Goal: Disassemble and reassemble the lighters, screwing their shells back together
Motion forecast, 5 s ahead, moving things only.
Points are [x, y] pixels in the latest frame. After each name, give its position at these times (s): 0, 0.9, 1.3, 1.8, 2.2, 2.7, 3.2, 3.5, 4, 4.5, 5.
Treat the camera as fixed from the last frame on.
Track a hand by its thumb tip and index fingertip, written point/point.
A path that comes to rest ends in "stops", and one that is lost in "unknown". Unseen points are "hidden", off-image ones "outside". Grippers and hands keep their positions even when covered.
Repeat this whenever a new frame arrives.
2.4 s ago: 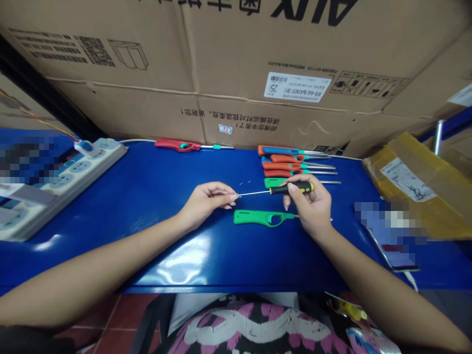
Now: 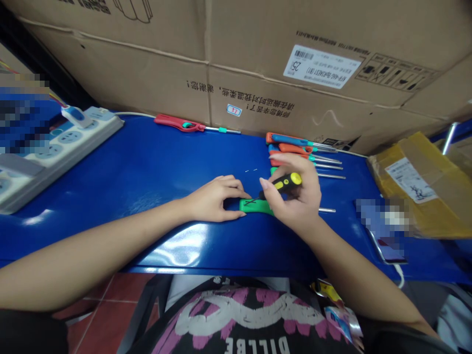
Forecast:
black and yellow screwdriver: [274, 188] [269, 187] [271, 188] [271, 190] [272, 189] [271, 190] [268, 194] [268, 192] [267, 194] [259, 189] [267, 193]
right hand: [261, 182]/[267, 168] [267, 190]/[259, 169] [272, 185]/[261, 174] [270, 187]/[268, 181] [271, 186]/[268, 177] [274, 186]/[267, 173] [269, 198]/[256, 177] [274, 196]/[254, 173] [258, 197]/[255, 180] [263, 195]/[242, 174] [259, 197]/[250, 176]

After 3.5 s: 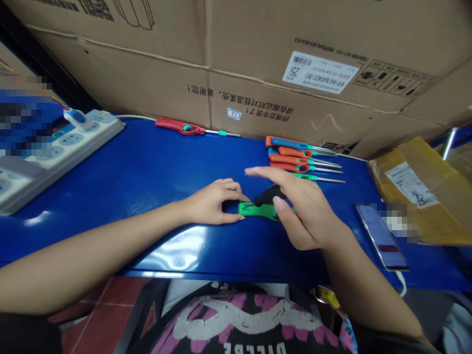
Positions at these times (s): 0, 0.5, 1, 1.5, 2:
black and yellow screwdriver: [265, 197] [264, 199] [256, 194] [265, 198] [258, 193]
right hand: [271, 201]/[252, 177] [255, 202]/[253, 185] [260, 200]/[239, 178] [256, 201]/[247, 180] [264, 196]/[241, 172]

